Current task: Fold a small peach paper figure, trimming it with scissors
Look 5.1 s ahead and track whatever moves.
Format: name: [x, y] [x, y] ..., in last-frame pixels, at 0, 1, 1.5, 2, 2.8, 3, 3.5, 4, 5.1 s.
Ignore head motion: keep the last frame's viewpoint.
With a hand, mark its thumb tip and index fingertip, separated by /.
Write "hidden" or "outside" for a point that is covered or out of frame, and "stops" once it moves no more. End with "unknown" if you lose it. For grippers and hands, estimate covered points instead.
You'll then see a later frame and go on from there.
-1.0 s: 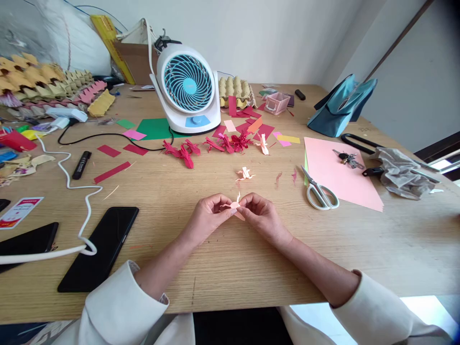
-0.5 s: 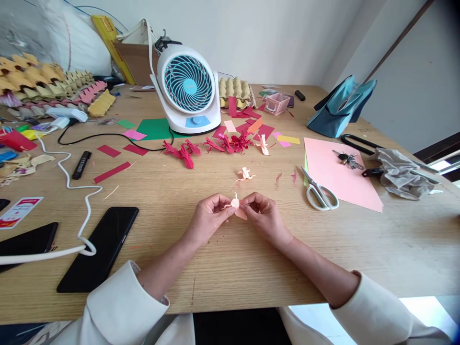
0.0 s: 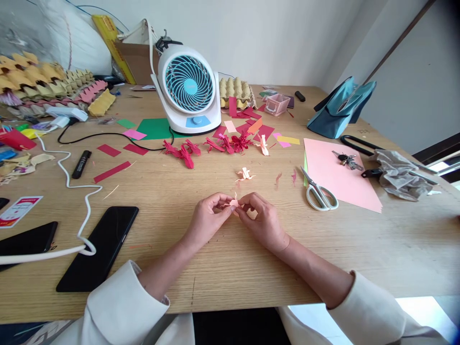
small peach paper figure: [236, 204] [238, 206] [237, 205] [237, 203] [236, 206] [236, 206] [236, 207] [237, 207] [253, 192]
left hand: [238, 205]/[237, 206] [239, 201]/[238, 206] [235, 198]/[233, 203] [235, 203]/[233, 198] [231, 203]/[232, 199] [232, 200]/[231, 199] [233, 207]/[236, 203] [233, 208]/[235, 205] [246, 176]/[248, 175]
right hand: [239, 208]/[240, 210] [234, 211]/[238, 205] [239, 209]/[238, 206] [241, 208]/[238, 206] [239, 210]/[236, 207] [238, 211]/[235, 206] [238, 212]/[235, 206] [239, 211]/[235, 205] [258, 197]/[250, 189]

